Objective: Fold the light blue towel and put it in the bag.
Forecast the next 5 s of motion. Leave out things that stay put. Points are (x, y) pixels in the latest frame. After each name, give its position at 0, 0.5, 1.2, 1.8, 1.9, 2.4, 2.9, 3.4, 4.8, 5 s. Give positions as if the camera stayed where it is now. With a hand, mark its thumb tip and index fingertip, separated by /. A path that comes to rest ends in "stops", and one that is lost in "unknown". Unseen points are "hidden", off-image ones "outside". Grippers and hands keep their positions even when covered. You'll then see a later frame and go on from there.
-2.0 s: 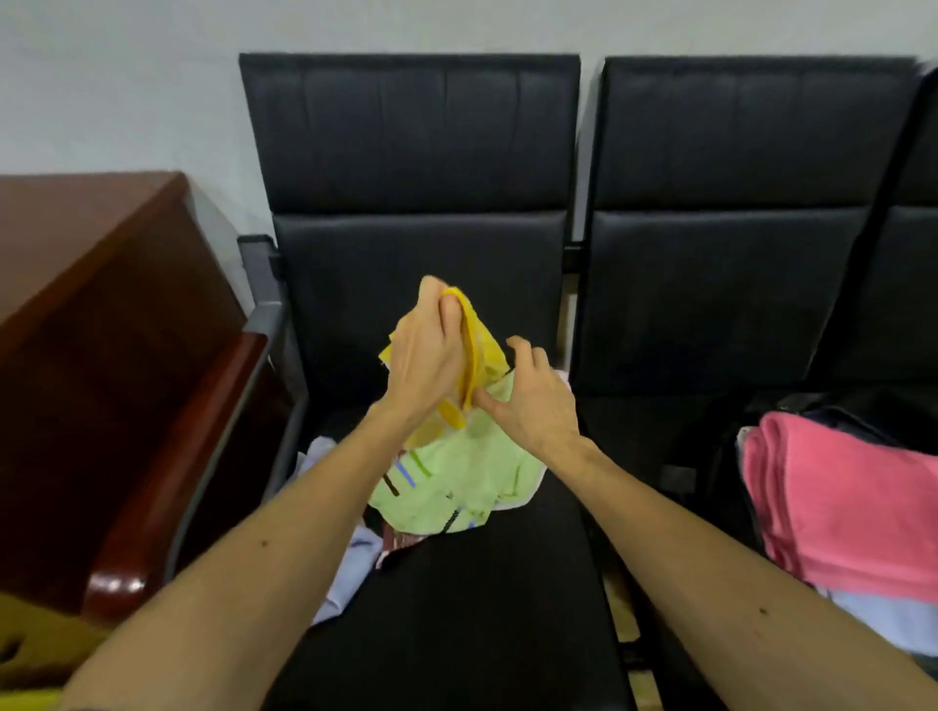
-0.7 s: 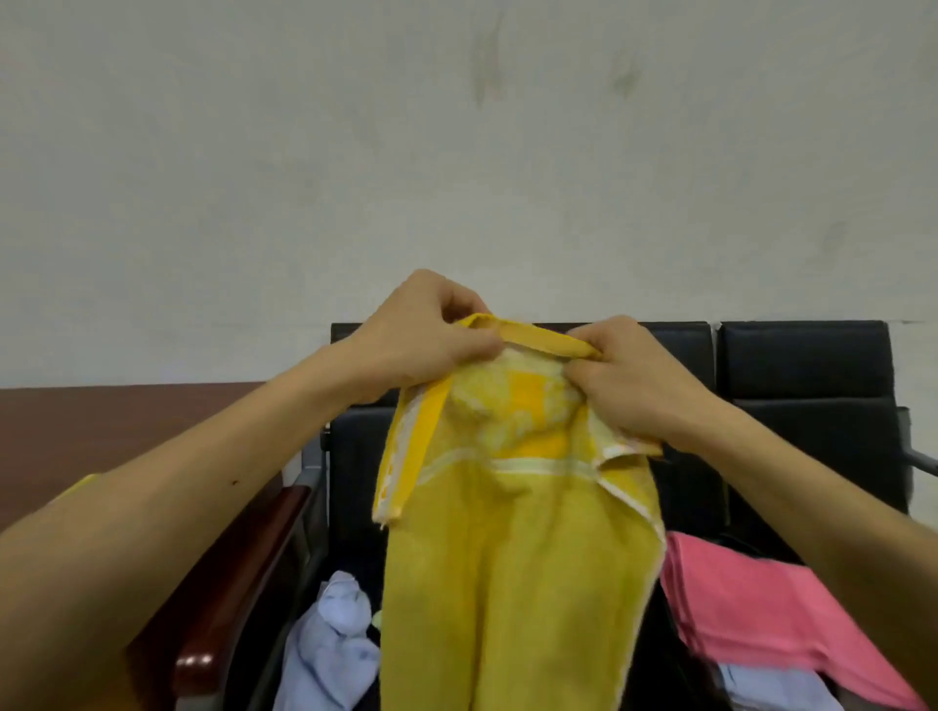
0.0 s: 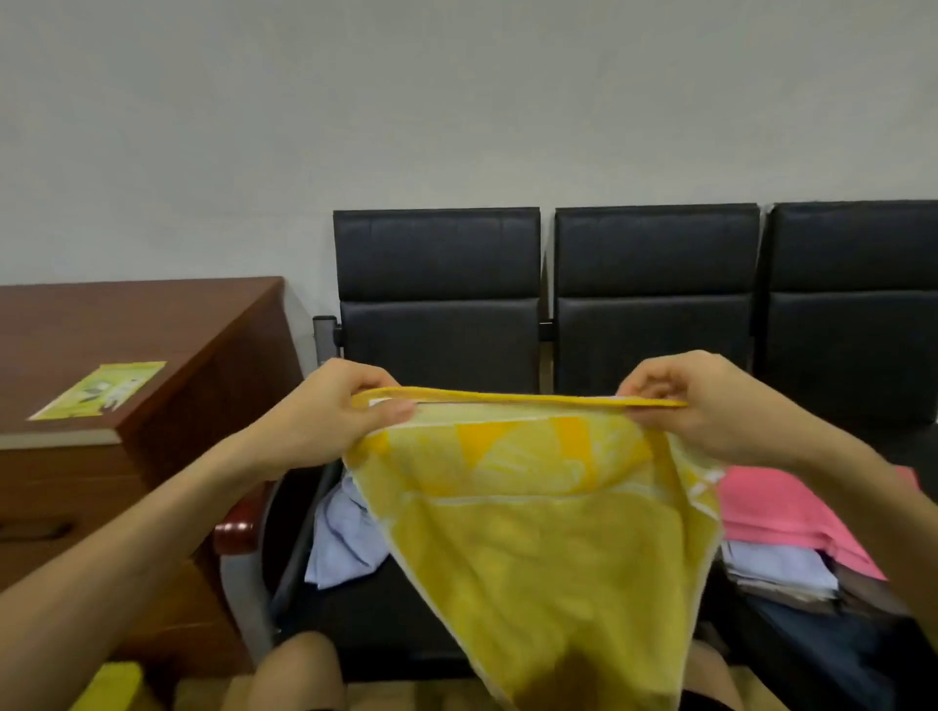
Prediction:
yellow towel: (550, 535) (505, 587) (500, 581) (481, 585) (480, 585) (489, 564) (484, 514) (515, 518) (525, 543) (528, 542)
left hand: (416, 399)/(412, 414) (383, 501)/(373, 517) (453, 520)/(451, 518) (490, 526)/(495, 518) (493, 526)/(499, 514) (476, 494)/(490, 493) (427, 427)/(440, 426) (471, 414)/(477, 422) (476, 525)/(513, 549) (486, 532)/(507, 533)
right hand: (625, 418)/(617, 415) (603, 492)/(614, 515) (562, 512)/(565, 549) (501, 513)/(485, 519) (501, 511)/(487, 517) (523, 491)/(525, 498) (527, 445)/(515, 424) (555, 467)/(542, 447) (580, 442)/(558, 444) (599, 435)/(567, 441)

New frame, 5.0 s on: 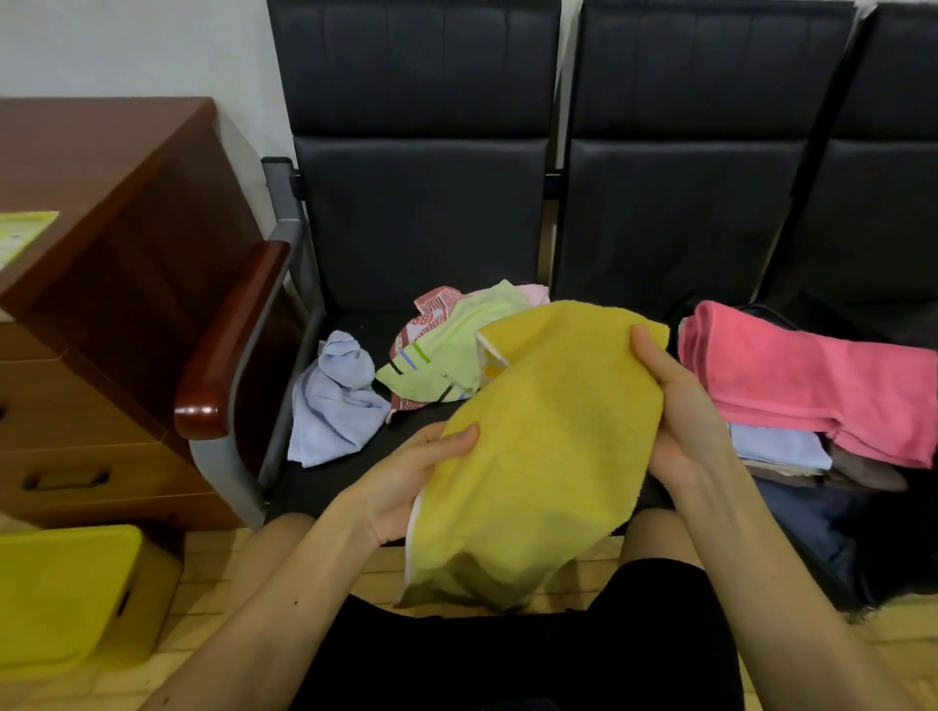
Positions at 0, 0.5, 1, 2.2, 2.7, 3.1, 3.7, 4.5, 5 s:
yellow towel: (539, 447) (500, 431) (534, 384) (518, 444) (514, 500) (525, 512) (532, 451) (570, 308) (671, 326)
left hand: (490, 440)/(513, 434) (447, 286)/(458, 294) (447, 256)/(432, 269) (469, 324)/(456, 336) (432, 267)/(434, 295) (374, 311)/(447, 333) (470, 395)/(475, 397) (466, 180)/(465, 183) (531, 189)/(536, 144)
right hand: (637, 322)/(593, 327) (585, 335)/(567, 321) (569, 283)/(580, 249) (600, 355)/(601, 363) (543, 490)/(523, 453) (574, 460)/(543, 435) (580, 414)/(608, 361) (621, 217)/(642, 209) (738, 203)/(692, 216)

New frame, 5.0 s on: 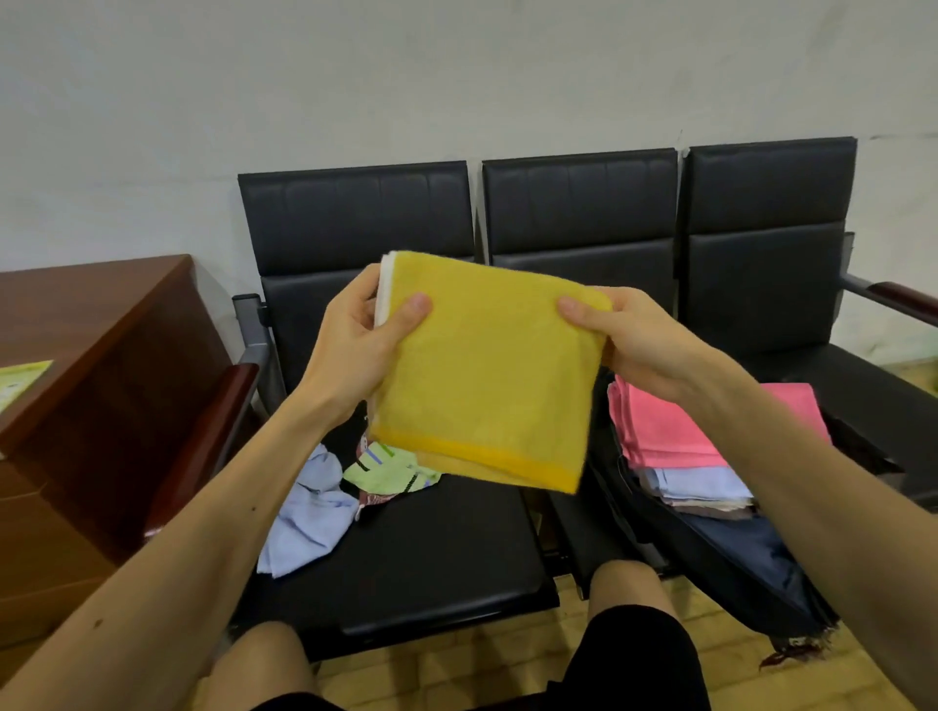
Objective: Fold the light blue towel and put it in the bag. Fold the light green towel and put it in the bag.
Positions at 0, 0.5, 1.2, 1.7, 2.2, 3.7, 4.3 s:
yellow towel: (488, 369) (580, 422) (790, 396) (777, 410) (774, 426) stops
light blue towel: (311, 516) (311, 516) (311, 516) (311, 516) (311, 516) (309, 413) (403, 389)
left hand: (427, 302)/(426, 275) (540, 429)/(530, 360) (768, 426)/(717, 359) (749, 431)/(711, 384) (522, 401)/(519, 394) (277, 313)/(282, 321) (367, 235)/(368, 251)
right hand: (560, 296)/(543, 306) (609, 435)/(601, 428) (803, 408)/(827, 399) (794, 419)/(828, 414) (567, 407)/(571, 390) (304, 391)/(346, 341) (413, 401)/(427, 396)

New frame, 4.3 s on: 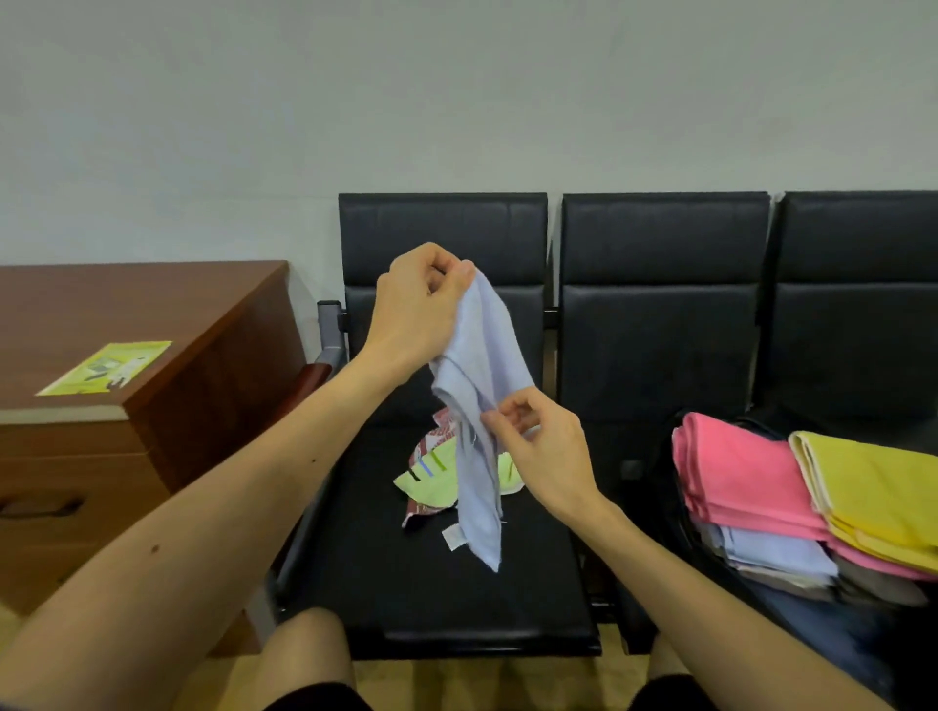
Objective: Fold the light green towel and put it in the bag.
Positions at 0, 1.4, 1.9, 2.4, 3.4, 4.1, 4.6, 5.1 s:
light blue towel: (478, 403) (567, 474) (451, 486) (524, 484) (509, 522) (498, 583) (507, 578) (502, 563)
left hand: (463, 258)/(461, 272) (554, 294)/(563, 295) (559, 192)/(520, 238) (418, 423)/(404, 431) (326, 357)/(340, 363) (487, 516)/(493, 523) (507, 532)/(515, 539) (500, 530)/(512, 520)
right hand: (483, 416)/(497, 414) (609, 163)/(581, 177) (484, 291)/(522, 191) (589, 215)/(591, 245) (669, 351)/(641, 367) (513, 510)/(518, 546) (515, 516)/(518, 564) (527, 477)/(499, 523)

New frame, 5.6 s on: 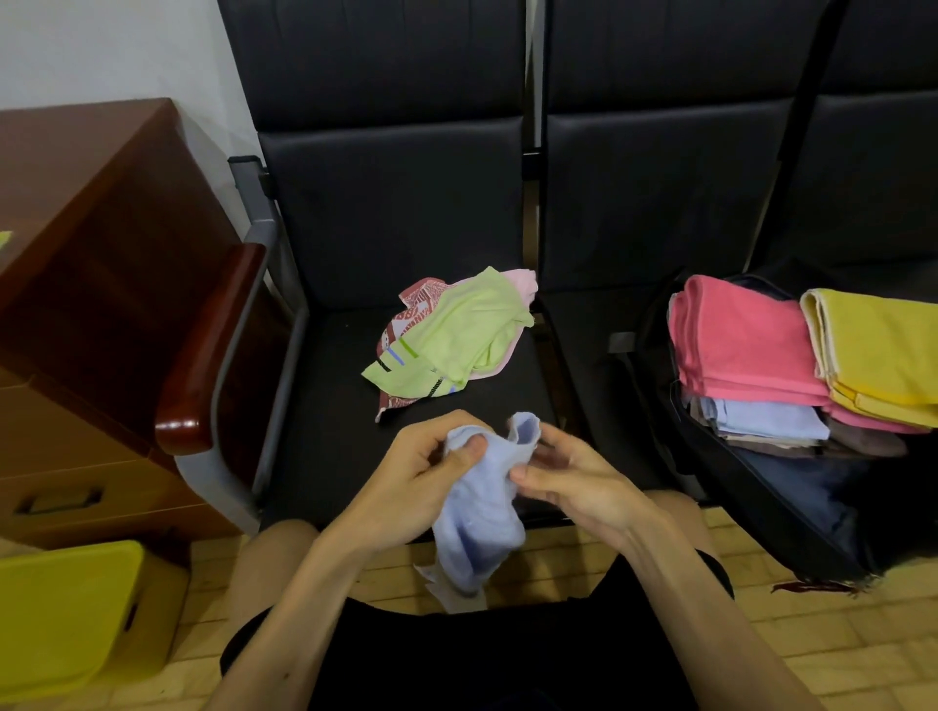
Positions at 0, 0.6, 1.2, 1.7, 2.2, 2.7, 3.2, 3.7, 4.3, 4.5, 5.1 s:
light blue towel: (479, 506) (479, 488) (490, 468) (447, 476) (492, 489) (505, 460) (469, 508) (486, 459) (490, 375) (517, 384) (503, 411)
left hand: (489, 433)/(503, 452) (396, 393)/(418, 401) (447, 344)/(465, 376) (362, 341)/(381, 345) (409, 443)/(439, 440) (423, 443)/(493, 495) (449, 412)/(468, 430) (423, 372)/(432, 369) (421, 309)/(429, 250) (424, 325)/(445, 297) (434, 330)/(434, 326)
right hand: (501, 477)/(500, 432) (521, 429)/(529, 406) (559, 382)/(534, 406) (496, 492)/(487, 494) (515, 429)/(474, 411) (570, 351)/(526, 361) (521, 451)/(467, 475) (524, 374)/(541, 358) (561, 291)/(561, 242) (561, 283)/(562, 245) (568, 313)/(575, 293)

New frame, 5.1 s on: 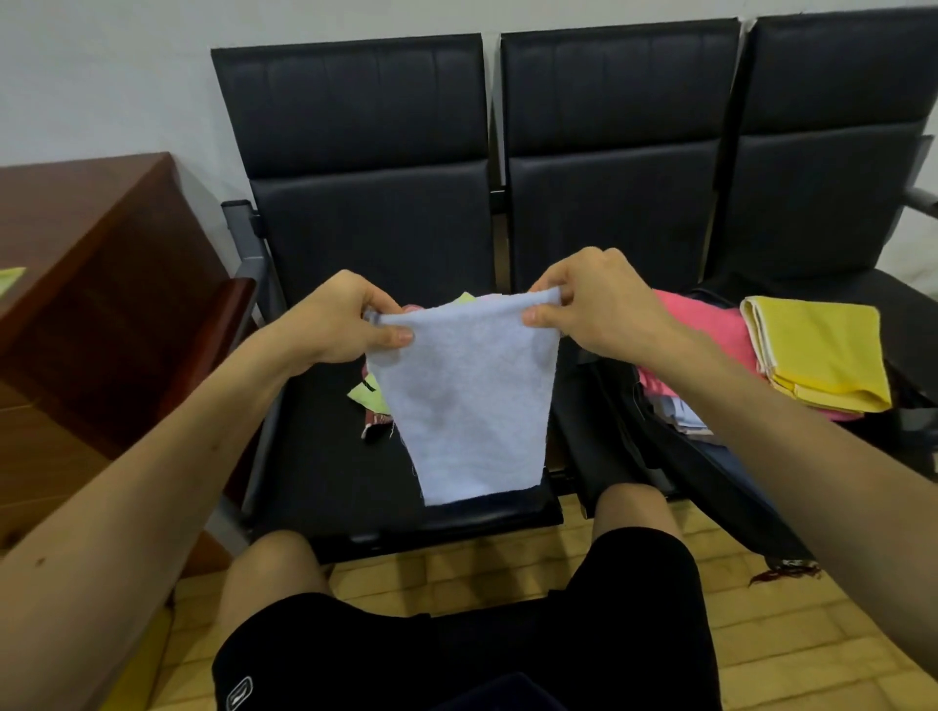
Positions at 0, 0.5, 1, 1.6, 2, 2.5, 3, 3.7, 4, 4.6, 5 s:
light blue towel: (472, 399) (474, 407) (452, 446) (468, 471) (477, 459) (478, 478) (446, 410) (487, 388) (507, 398) (680, 365) (710, 331)
left hand: (409, 331)/(409, 329) (426, 335)/(419, 329) (432, 303)/(434, 313) (362, 359)/(404, 374) (379, 407)/(476, 424) (436, 423)/(444, 427) (411, 387)/(420, 359) (456, 356)/(457, 333) (498, 371)/(483, 311) (658, 385)/(645, 319) (695, 358)/(662, 294)
right hand: (521, 309)/(527, 294) (547, 336)/(557, 339) (487, 464)/(477, 457) (478, 423)/(454, 407) (497, 388)/(471, 381) (527, 418)/(550, 371) (508, 399)/(505, 353) (561, 356)/(545, 355) (571, 380)/(538, 387) (719, 356)/(718, 345) (751, 326)/(754, 310)

